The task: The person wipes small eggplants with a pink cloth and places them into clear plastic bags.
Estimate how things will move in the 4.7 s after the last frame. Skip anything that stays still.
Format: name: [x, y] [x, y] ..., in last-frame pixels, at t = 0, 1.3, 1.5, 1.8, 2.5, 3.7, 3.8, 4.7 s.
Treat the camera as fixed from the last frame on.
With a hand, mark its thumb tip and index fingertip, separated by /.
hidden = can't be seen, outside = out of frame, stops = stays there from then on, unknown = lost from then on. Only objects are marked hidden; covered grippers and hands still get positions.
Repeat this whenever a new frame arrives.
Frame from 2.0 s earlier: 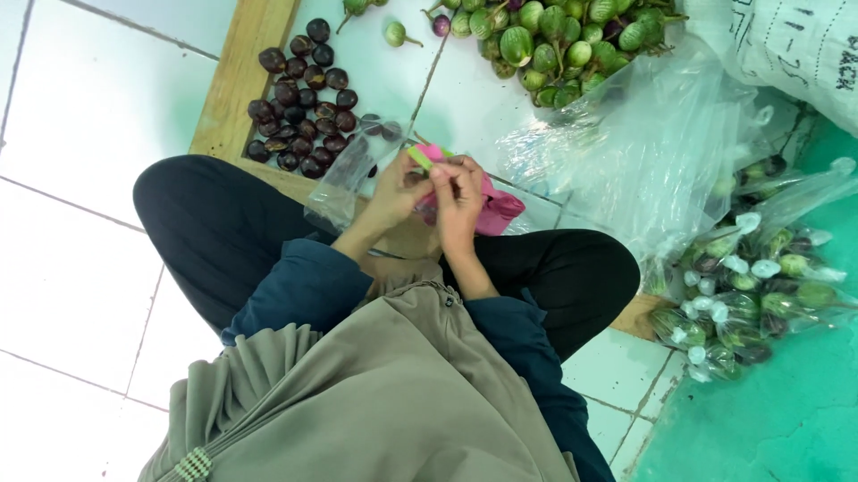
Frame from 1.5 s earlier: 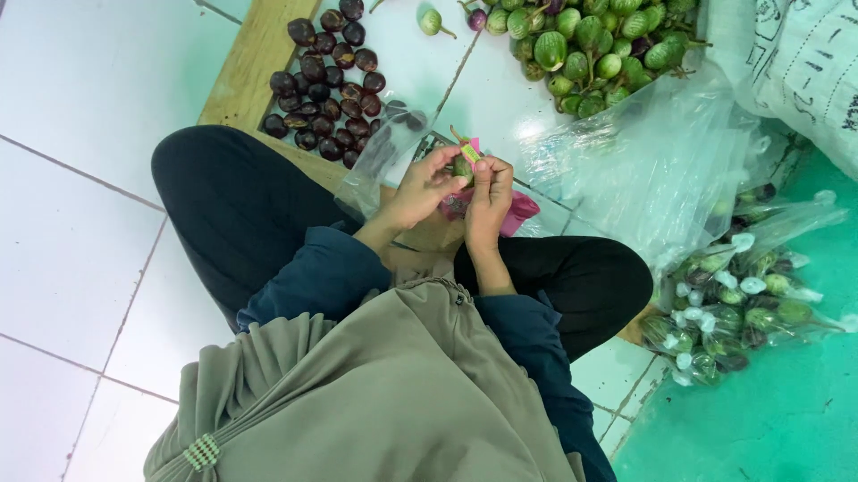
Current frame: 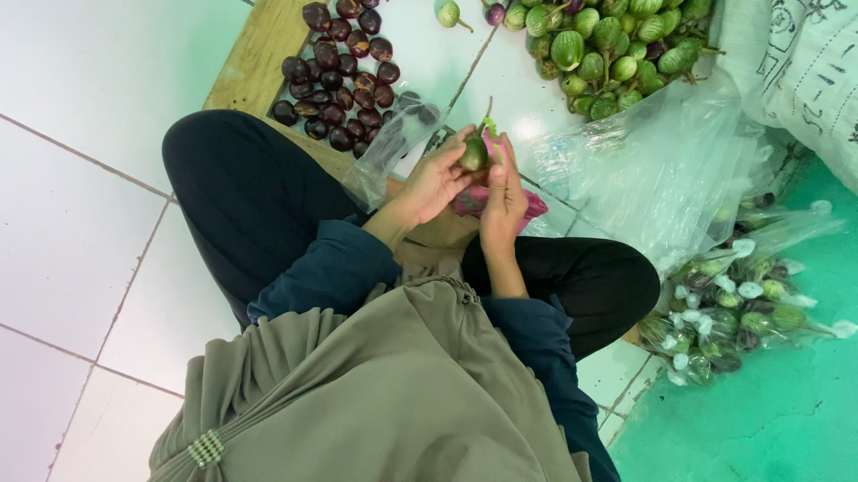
pink patterned cloth: [496, 191] [496, 188] [493, 182] [494, 180] [494, 188] [514, 194] stops
left hand: [468, 144]/[474, 124] [481, 167]/[484, 140] [481, 167]/[483, 137] [484, 167]/[486, 138] [476, 155]/[473, 136] [486, 165]/[486, 146] [475, 161]/[476, 143] [475, 155]/[476, 137]
right hand: [500, 166]/[503, 138] [484, 173]/[488, 147] [477, 177]/[472, 155] [474, 173]/[470, 150] [527, 179]/[524, 162] [493, 164]/[490, 143] [479, 170]/[476, 149] [494, 166]/[498, 141]

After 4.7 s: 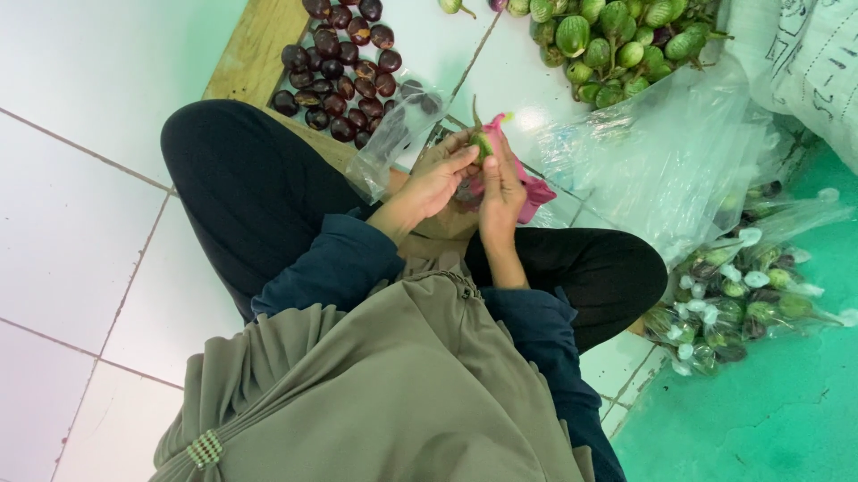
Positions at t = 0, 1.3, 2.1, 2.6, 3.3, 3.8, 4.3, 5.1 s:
green eggplant with long stem: [480, 146] [463, 177] [478, 149] [495, 133] [450, 135] [426, 136] stops
small round green eggplant: hidden hidden hidden hidden outside outside outside [491, 120]
pink patterned cloth: [515, 181] [483, 196] [485, 205] [491, 188] [488, 172] [493, 160] [484, 164] [502, 170]
small clear plastic bag with produce: [393, 137] [398, 140] [435, 116] [489, 148] [443, 91] [445, 160] stops
left hand: [477, 145]/[478, 126] [359, 176]/[365, 119] [478, 123]/[486, 116] [502, 124]/[516, 115] [430, 68]/[456, 68] outside outside [495, 135]/[497, 105]
right hand: [496, 156]/[501, 129] [495, 166]/[492, 176] [499, 169]/[495, 172] [513, 141]/[513, 138] [546, 136]/[550, 115] [517, 148]/[539, 121] [495, 150]/[502, 134] [544, 151]/[548, 154]

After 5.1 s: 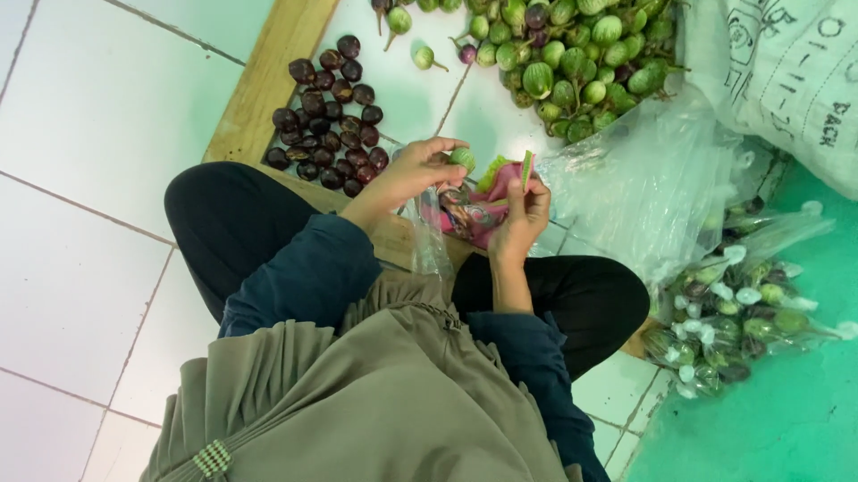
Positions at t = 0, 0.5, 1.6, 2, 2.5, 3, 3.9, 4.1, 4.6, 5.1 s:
small round green eggplant: [461, 161] [452, 194] [466, 189] [457, 193] [456, 191] [461, 206] [465, 203] [477, 209] [465, 191] [464, 190]
pink patterned cloth: [480, 204] [494, 217] [492, 205] [487, 212] [489, 218] [492, 211] [480, 210] [488, 204] [486, 211] [486, 211]
left hand: [466, 174]/[466, 146] [458, 205]/[458, 181] [466, 186]/[468, 186] [461, 173]/[459, 188] [469, 198]/[461, 167] [473, 213]/[466, 188] [467, 190]/[468, 190] [475, 200]/[478, 195] [468, 189]/[472, 173] [469, 191]/[478, 171]
right hand: [517, 184]/[522, 185] [464, 195]/[461, 177] [482, 193]/[473, 182] [458, 198]/[469, 178] [485, 192]/[474, 173] [467, 186]/[472, 186] [481, 182]/[474, 190] [506, 178]/[494, 186] [482, 187]/[479, 177] [486, 189]/[481, 190]

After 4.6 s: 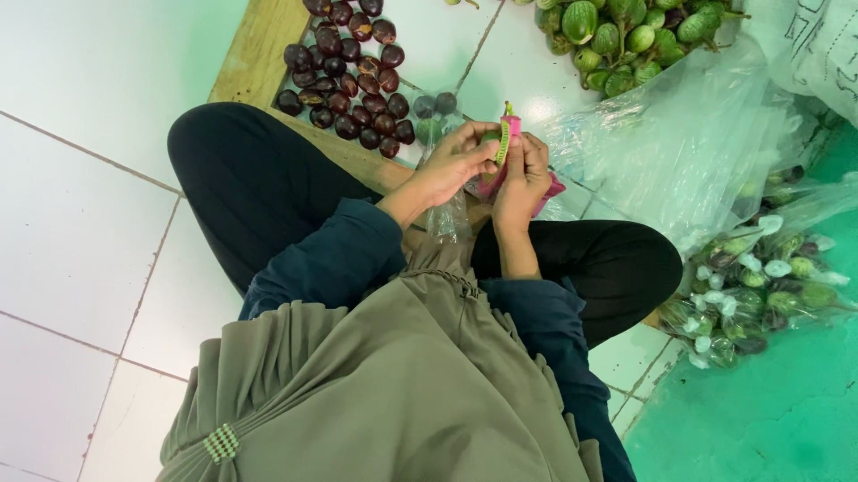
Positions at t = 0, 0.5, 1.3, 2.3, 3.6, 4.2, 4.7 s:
small round green eggplant: [492, 145] [491, 143] [504, 154] [500, 159] [486, 140] [491, 144] [519, 136]
pink patterned cloth: [515, 167] [513, 168] [504, 178] [505, 183] [517, 183] [506, 183] [508, 176]
left hand: [495, 142]/[499, 125] [496, 144]/[507, 122] [502, 163]/[505, 99] [497, 171]/[518, 108] [492, 152]/[499, 96] [498, 170]/[494, 122] [441, 201]/[461, 170]
right hand: [513, 140]/[509, 129] [516, 143]/[509, 143] [524, 140]/[518, 137] [517, 134]/[512, 133] [555, 134]/[553, 134] [516, 142]/[510, 136] [528, 145]/[529, 131]

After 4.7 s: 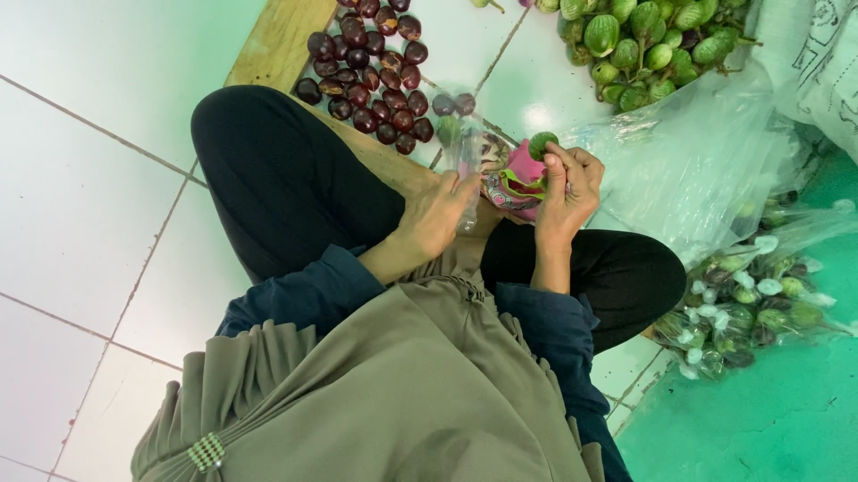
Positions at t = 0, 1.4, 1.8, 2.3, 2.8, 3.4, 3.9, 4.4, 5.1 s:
small clear plastic bag with produce: [461, 150] [456, 73] [470, 88] [485, 87] [492, 125] [483, 184] [497, 170] [500, 174] [522, 151]
left hand: [456, 204]/[480, 174] [484, 29]/[496, 14] [500, 65]/[519, 34] [458, 126]/[471, 42] [502, 151]/[505, 128] [512, 177]/[489, 191] [508, 175]/[477, 199] [510, 177]/[480, 194] [513, 155]/[494, 184]
right hand: [552, 156]/[553, 142] [464, 91]/[491, 81] [474, 96]/[501, 99] [481, 100]/[511, 108] [464, 136]/[486, 131] [500, 137]/[525, 131] [606, 86]/[621, 111] [556, 113]/[560, 115] [603, 101]/[602, 92]

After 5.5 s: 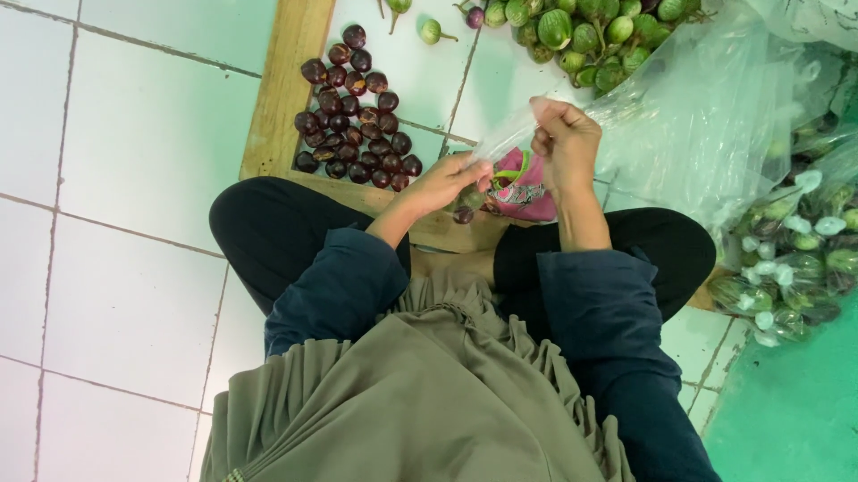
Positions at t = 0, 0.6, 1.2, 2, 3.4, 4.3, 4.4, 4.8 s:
small clear plastic bag with produce: [489, 161] [481, 161] [481, 165] [481, 156] [477, 160] [473, 185] [471, 183] [469, 168]
left hand: [489, 166]/[483, 195] [484, 165]/[480, 194] [488, 167]/[482, 194] [476, 152]/[474, 183] [467, 163]/[465, 185] [479, 179]/[490, 174] [478, 178]/[490, 164] [467, 152]/[481, 128]
right hand: [537, 108]/[531, 108] [502, 134]/[504, 126] [486, 141]/[495, 133] [513, 130]/[520, 115] [568, 101]/[569, 96] [485, 162]/[487, 184] [480, 156]/[481, 176] [482, 147]/[477, 162]

